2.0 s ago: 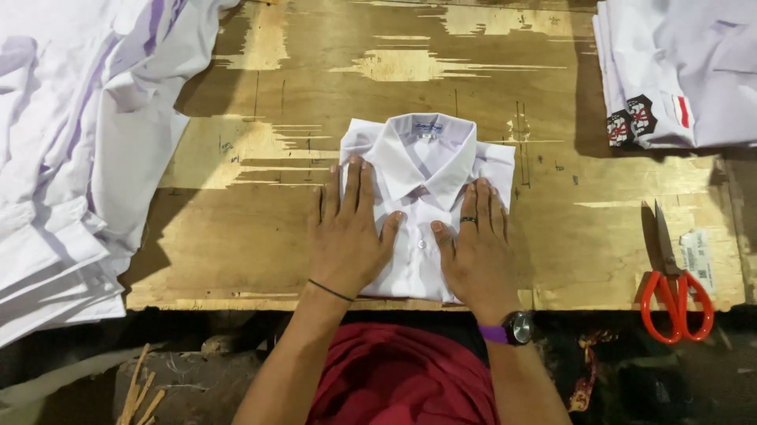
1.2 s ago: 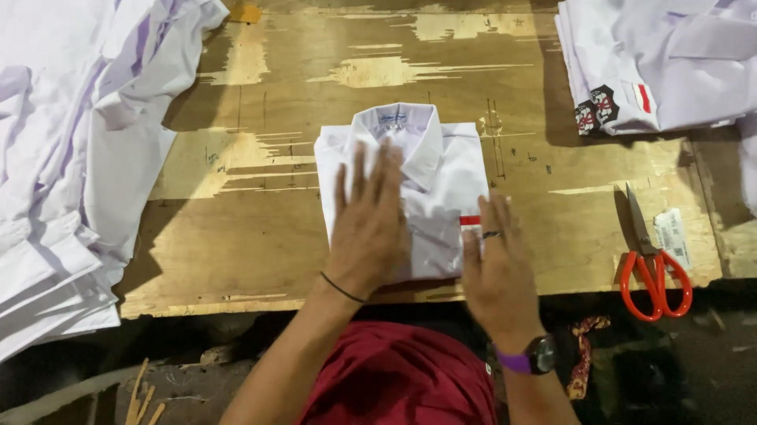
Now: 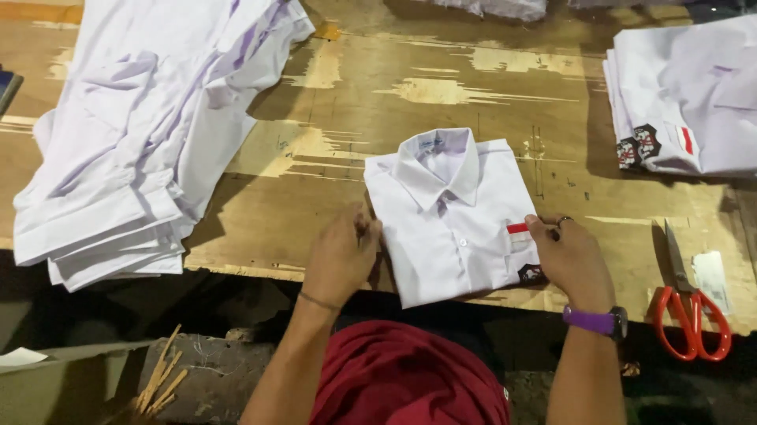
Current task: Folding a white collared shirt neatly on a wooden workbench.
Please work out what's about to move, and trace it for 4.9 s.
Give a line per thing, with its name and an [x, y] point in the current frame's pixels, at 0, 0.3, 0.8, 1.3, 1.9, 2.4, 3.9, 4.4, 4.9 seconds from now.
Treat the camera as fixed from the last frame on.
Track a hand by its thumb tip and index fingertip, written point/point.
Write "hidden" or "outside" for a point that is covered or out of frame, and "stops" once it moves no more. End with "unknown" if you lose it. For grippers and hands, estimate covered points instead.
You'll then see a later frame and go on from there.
folded white collared shirt: [455, 221] [459, 216] [443, 176] [445, 174] [444, 178] [445, 175] [440, 170] stops
left hand: [380, 224]/[365, 218] [383, 158]/[384, 150] [379, 97]/[375, 95] [380, 96]/[374, 98] [374, 90]/[377, 105] [384, 102]/[377, 97] [400, 96]/[384, 72] [484, 120]/[492, 103] [531, 254]/[530, 193]
right hand: [525, 222]/[539, 224] [513, 168]/[527, 179] [507, 137]/[513, 157] [510, 112]/[521, 145] [515, 113]/[527, 145] [511, 120]/[517, 127] [505, 125]/[512, 114] [547, 99]/[545, 108] [731, 362]/[735, 358]

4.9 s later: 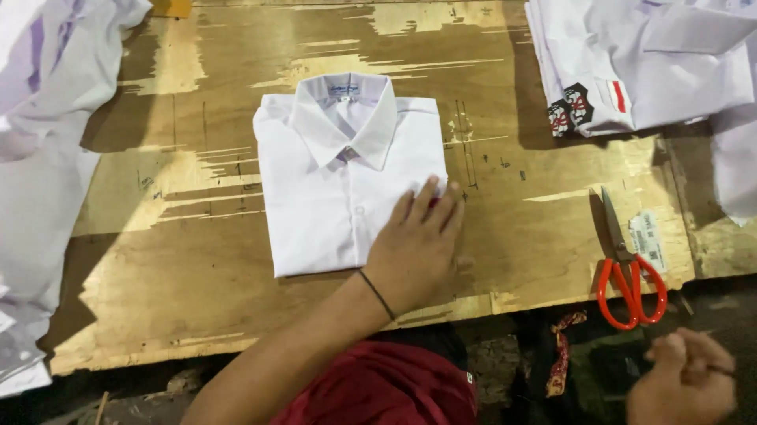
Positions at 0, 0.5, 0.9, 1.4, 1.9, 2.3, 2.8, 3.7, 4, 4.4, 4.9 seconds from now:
folded white collared shirt: [354, 182] [354, 182] [361, 181] [365, 183] [367, 183] [369, 181] [368, 178] [361, 179] stops
left hand: [472, 266]/[462, 197] [296, 273]/[272, 256] [287, 193]/[269, 176] [272, 164]/[267, 156] [297, 170]/[279, 151] [304, 163]/[293, 157] [317, 172]/[296, 153] [275, 156]/[270, 158] [338, 236]/[310, 184] [415, 286]/[405, 232] [425, 303]/[408, 234]
right hand: [674, 338]/[677, 334] [469, 269]/[475, 255] [438, 163]/[445, 163] [442, 167]/[454, 163] [433, 170]/[458, 146] [430, 171]/[451, 163] [436, 169]/[449, 174] [438, 142]/[458, 141] [397, 224]/[417, 190] [405, 179]/[409, 145] [376, 156]/[378, 107]

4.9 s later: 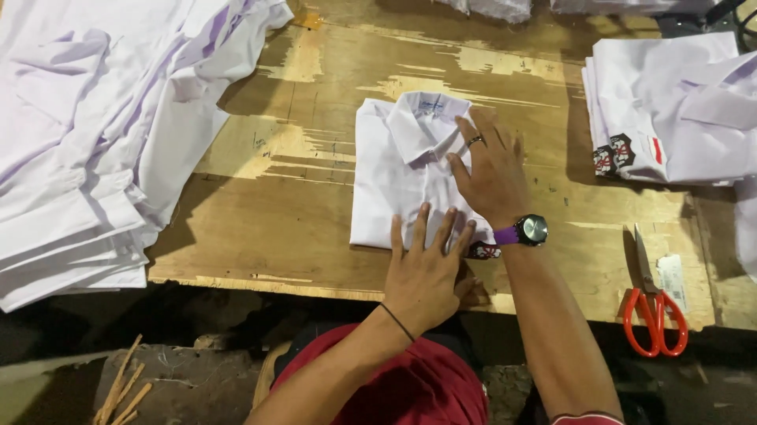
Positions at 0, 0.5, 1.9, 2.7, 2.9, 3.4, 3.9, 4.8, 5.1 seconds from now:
folded white collared shirt: [428, 177] [428, 177] [429, 176] [487, 86] [469, 126] [430, 180] [431, 180] [438, 177] [440, 181]
left hand: [477, 283]/[472, 222] [476, 278]/[473, 230] [376, 116]/[344, 105] [413, 43]/[422, 17] [382, 143]/[396, 130] [359, 233]/[378, 216] [375, 229]/[352, 181] [349, 182]/[354, 184] [356, 186]/[354, 195]
right hand: [450, 158]/[460, 119] [420, 152]/[430, 146] [499, 159]/[505, 163] [559, 100]/[583, 62] [536, 166]/[556, 157] [482, 247]/[481, 226] [481, 245]/[493, 219] [517, 211]/[514, 213] [514, 222]/[514, 226]

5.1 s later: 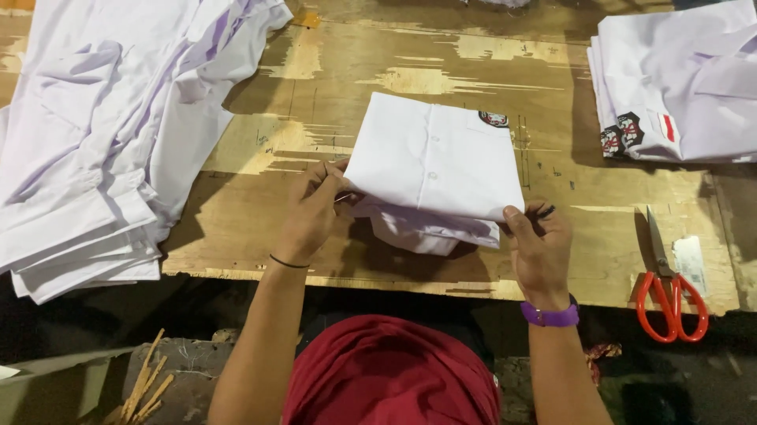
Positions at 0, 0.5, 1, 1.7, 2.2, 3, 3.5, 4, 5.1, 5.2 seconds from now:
folded white collared shirt: [434, 169] [433, 173] [430, 178] [429, 180] [429, 184] [427, 196] [430, 187] [480, 73] [433, 203] [435, 204]
left hand: [349, 176]/[347, 185] [349, 182]/[349, 173] [353, 202]/[355, 155] [401, 270]/[406, 205] [363, 203]/[352, 196] [376, 122]/[369, 104] [388, 103]/[386, 99] [382, 94]/[391, 76] [369, 164]/[360, 154] [366, 166]/[357, 157]
right hand: [510, 207]/[511, 211] [490, 224]/[526, 205] [485, 235]/[520, 208] [440, 259]/[449, 214] [489, 222]/[506, 206] [496, 138]/[504, 132] [497, 128]/[509, 117] [590, 128]/[605, 100] [502, 198]/[509, 202] [500, 195]/[509, 203]

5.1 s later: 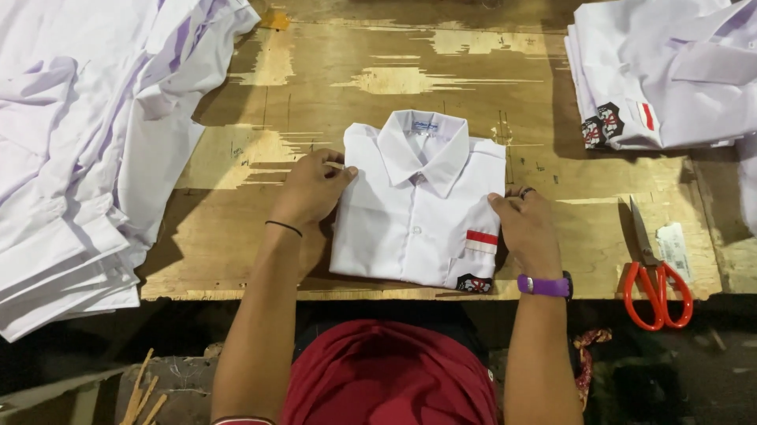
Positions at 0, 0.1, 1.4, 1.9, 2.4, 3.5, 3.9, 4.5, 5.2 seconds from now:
left hand: [350, 170]/[341, 159] [347, 172]/[338, 163] [355, 169]/[344, 158] [400, 193]/[379, 157] [361, 144]/[358, 108] [370, 133]/[371, 127] [375, 99]/[377, 82] [362, 130]/[357, 104] [360, 140]/[343, 125]
right hand: [487, 198]/[494, 199] [485, 194]/[494, 200] [450, 202]/[477, 178] [422, 219]/[457, 191] [495, 156]/[497, 138] [481, 145]/[489, 153] [494, 132]/[504, 131] [495, 133]/[506, 128] [487, 144]/[507, 143]

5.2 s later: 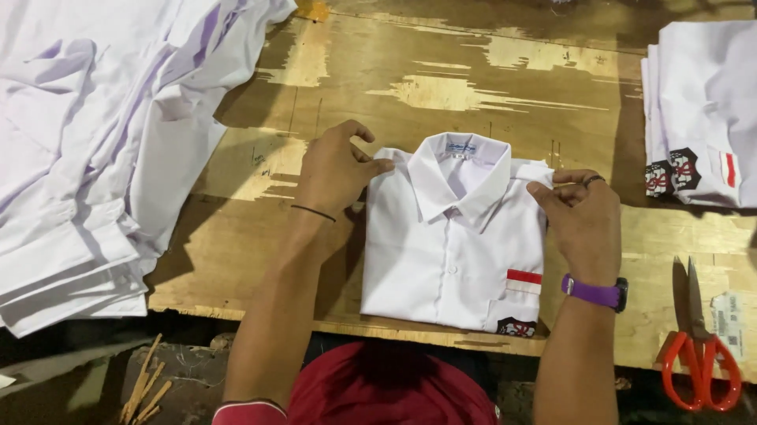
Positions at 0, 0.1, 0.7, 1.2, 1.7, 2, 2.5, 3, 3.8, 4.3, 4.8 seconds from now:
folded white collared shirt: [455, 238] [454, 237] [451, 234] [454, 232] [452, 226] [452, 226] [452, 226] [452, 226] [452, 226] [450, 229] [448, 269]
left hand: [389, 167]/[372, 146] [390, 163]/[374, 142] [382, 157]/[369, 126] [390, 154]/[384, 128] [389, 157]/[386, 119] [429, 206]/[404, 156] [456, 284]/[409, 212] [442, 272]/[400, 199] [436, 165]/[403, 128] [398, 164]/[399, 145] [369, 304]/[362, 284]
right hand: [531, 184]/[554, 185] [531, 185]/[556, 180] [539, 186]/[555, 174] [545, 177]/[562, 171] [552, 173]/[565, 165] [473, 216]/[508, 186] [457, 261]/[497, 223] [456, 272]/[493, 226] [485, 181]/[512, 150] [541, 345]/[550, 322] [556, 294]/[582, 270]

